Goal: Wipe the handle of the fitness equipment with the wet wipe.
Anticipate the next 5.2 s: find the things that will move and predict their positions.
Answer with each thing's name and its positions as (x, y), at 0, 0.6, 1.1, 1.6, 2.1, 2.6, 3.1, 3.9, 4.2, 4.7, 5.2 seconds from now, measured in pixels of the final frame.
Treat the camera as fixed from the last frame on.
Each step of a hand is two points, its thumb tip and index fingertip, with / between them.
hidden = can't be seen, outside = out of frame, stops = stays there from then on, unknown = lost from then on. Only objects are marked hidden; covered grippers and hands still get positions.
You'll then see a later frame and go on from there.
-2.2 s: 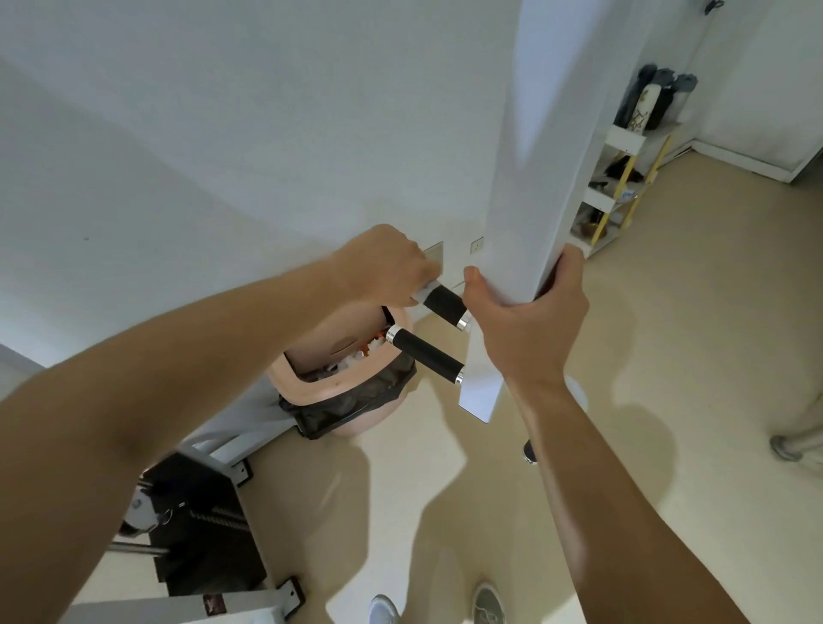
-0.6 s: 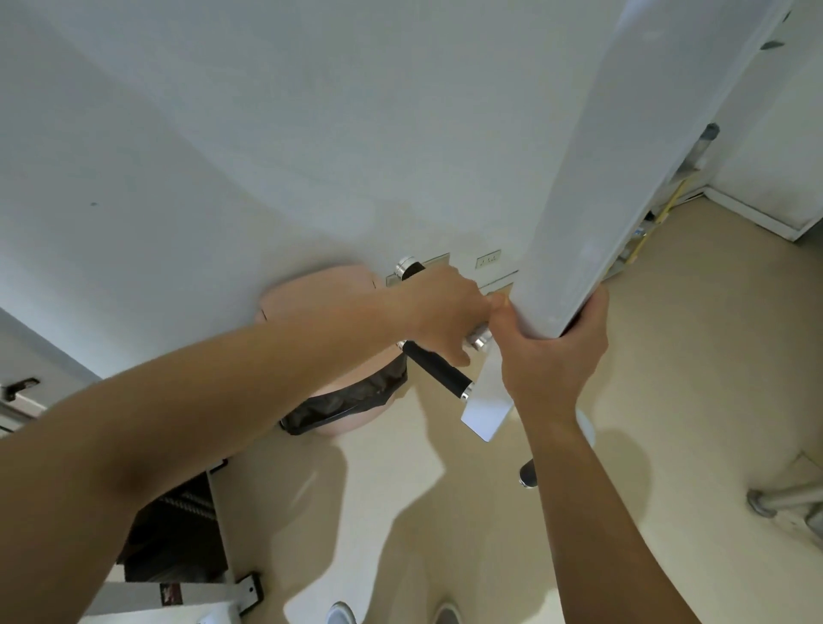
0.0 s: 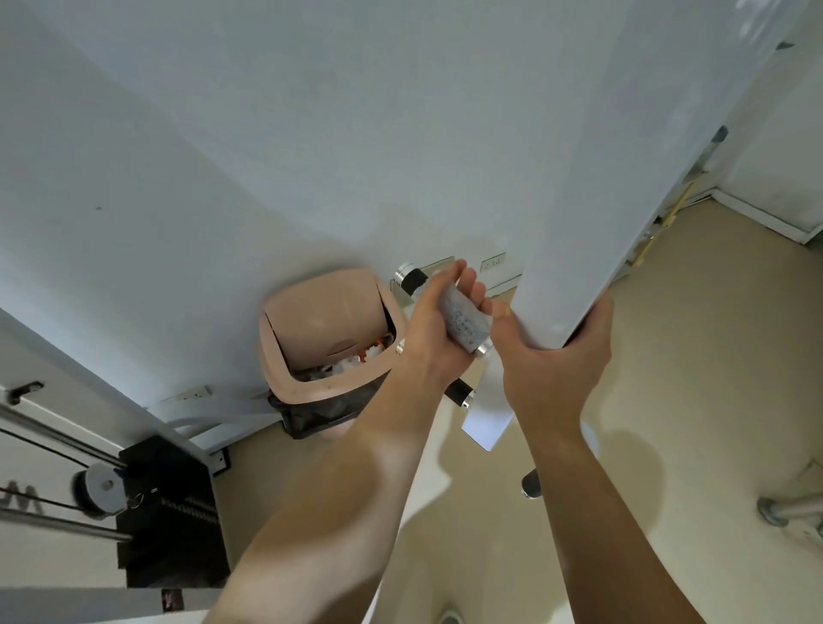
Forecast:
white wet wipe: (462, 316) (458, 318) (459, 309) (469, 331) (466, 327) (462, 308) (489, 320) (489, 323) (438, 289) (453, 307) (417, 318)
left hand: (464, 269)/(474, 274) (456, 252)/(442, 285) (448, 253)/(437, 279) (470, 278)/(448, 305) (465, 267)/(447, 294) (459, 258)/(452, 276) (475, 276)/(472, 290) (490, 265)/(477, 289) (417, 226)/(425, 253) (435, 282)/(416, 288) (381, 312)/(374, 331)
right hand: (497, 305)/(556, 298) (503, 304)/(562, 298) (508, 300)/(574, 289) (496, 306)/(561, 292) (496, 311)/(556, 293) (503, 304)/(566, 292) (503, 309)/(566, 290) (503, 301)/(567, 282) (496, 308)/(569, 291) (499, 310)/(564, 295) (502, 310)/(563, 299)

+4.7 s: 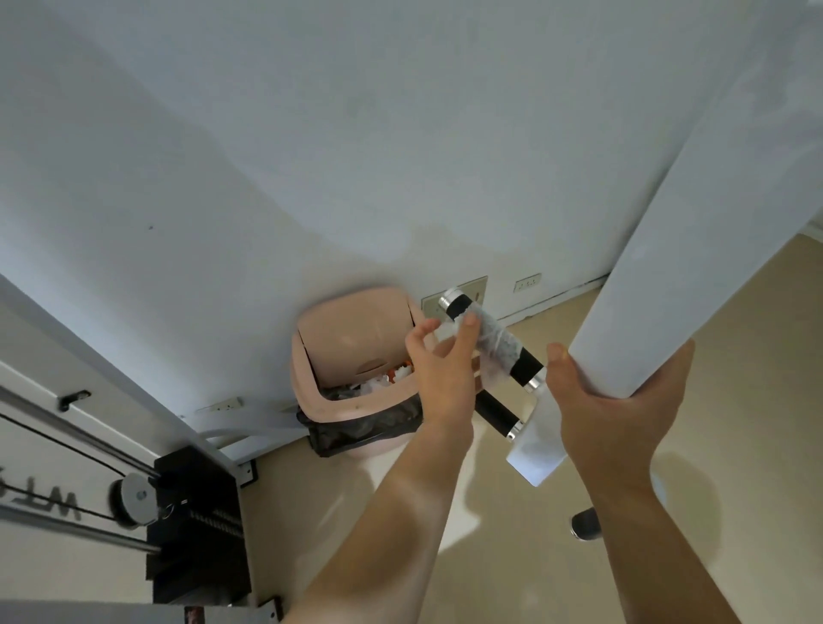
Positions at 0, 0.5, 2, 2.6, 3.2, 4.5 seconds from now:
white wet wipe: (492, 342) (454, 355) (490, 404) (492, 397) (511, 411) (482, 408)
left hand: (473, 316)/(452, 321) (416, 347)/(408, 368) (481, 389)/(467, 375) (497, 373)/(495, 376) (509, 369)/(500, 391) (480, 369)/(475, 382)
right hand: (547, 354)/(623, 343) (552, 358)/(622, 347) (548, 352)/(620, 343) (548, 350)/(624, 337) (556, 337)/(639, 313) (544, 358)/(621, 350)

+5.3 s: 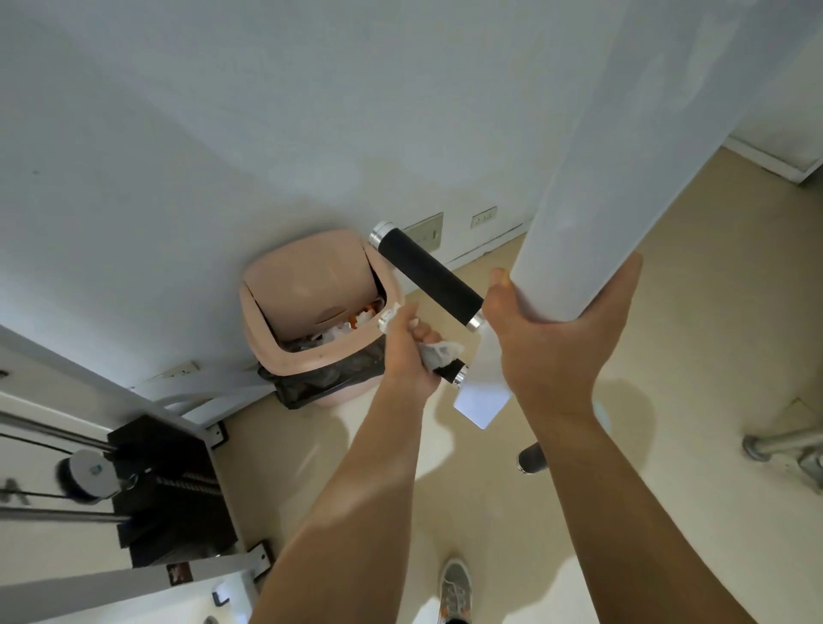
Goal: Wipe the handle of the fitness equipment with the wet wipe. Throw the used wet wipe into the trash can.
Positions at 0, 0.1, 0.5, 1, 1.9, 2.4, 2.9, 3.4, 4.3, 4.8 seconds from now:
white wet wipe: (437, 354) (436, 369) (464, 361) (466, 349) (467, 353) (462, 349) (445, 329) (475, 335) (454, 294) (357, 412)
left hand: (424, 309)/(419, 328) (422, 316)/(413, 343) (468, 327)/(457, 338) (448, 301)/(439, 326) (458, 304)/(444, 329) (459, 310)/(439, 328) (439, 291)/(424, 312) (475, 296)/(476, 308) (418, 263)/(423, 275) (326, 386)/(342, 393)
right hand: (495, 275)/(574, 258) (492, 280)/(570, 259) (501, 270)/(581, 240) (502, 264)/(582, 238) (493, 266)/(567, 233) (498, 267)/(565, 236) (510, 258)/(588, 245) (510, 246)/(590, 232) (518, 236)/(597, 220) (540, 263)/(632, 219)

